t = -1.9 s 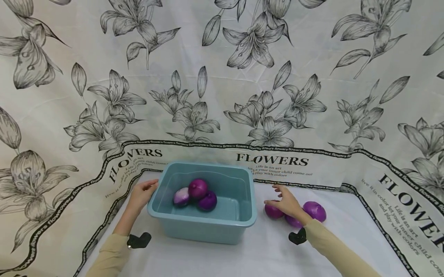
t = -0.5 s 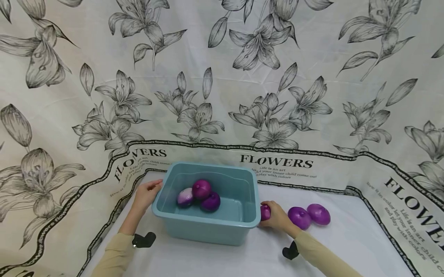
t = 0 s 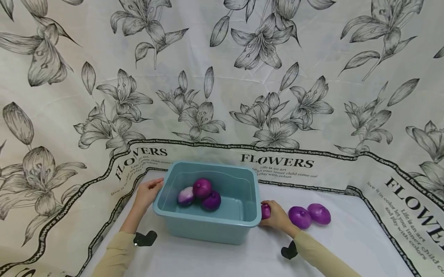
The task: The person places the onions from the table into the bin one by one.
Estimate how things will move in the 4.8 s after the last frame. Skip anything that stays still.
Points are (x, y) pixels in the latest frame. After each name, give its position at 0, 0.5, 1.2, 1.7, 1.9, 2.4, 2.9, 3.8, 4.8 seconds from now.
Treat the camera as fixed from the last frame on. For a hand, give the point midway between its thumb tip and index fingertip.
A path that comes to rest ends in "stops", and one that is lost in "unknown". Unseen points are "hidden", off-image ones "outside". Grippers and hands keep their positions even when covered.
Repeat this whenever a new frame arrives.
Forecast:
magenta-red onion: (265, 212) (265, 196) (256, 161) (220, 159) (206, 163) (188, 178) (184, 182) stops
right hand: (266, 212) (268, 195) (258, 161) (221, 160) (207, 164) (190, 178) (187, 182) (187, 184) (224, 155)

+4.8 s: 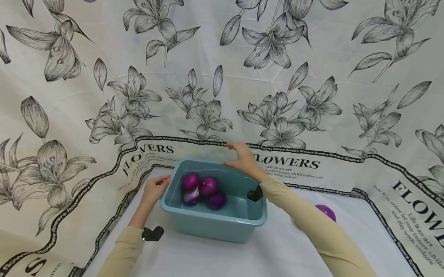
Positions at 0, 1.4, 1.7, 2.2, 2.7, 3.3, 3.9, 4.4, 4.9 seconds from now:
dark purple onion: (305, 218) (305, 218) (305, 218) (301, 216) (296, 198) (274, 158) (232, 159) (226, 181) (230, 196)
right hand: (230, 154) (301, 193) (304, 203) (300, 212) (295, 195) (272, 157) (232, 161) (227, 184) (233, 198)

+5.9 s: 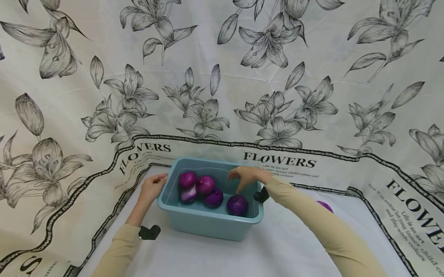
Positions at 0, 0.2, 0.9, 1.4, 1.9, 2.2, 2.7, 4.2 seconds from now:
light purple onion: (324, 208) (324, 208) (324, 208) (324, 208) (320, 207) (317, 208) (305, 192) (224, 183)
right hand: (239, 185) (249, 175) (313, 184) (328, 201) (319, 204) (315, 205) (303, 188) (226, 185)

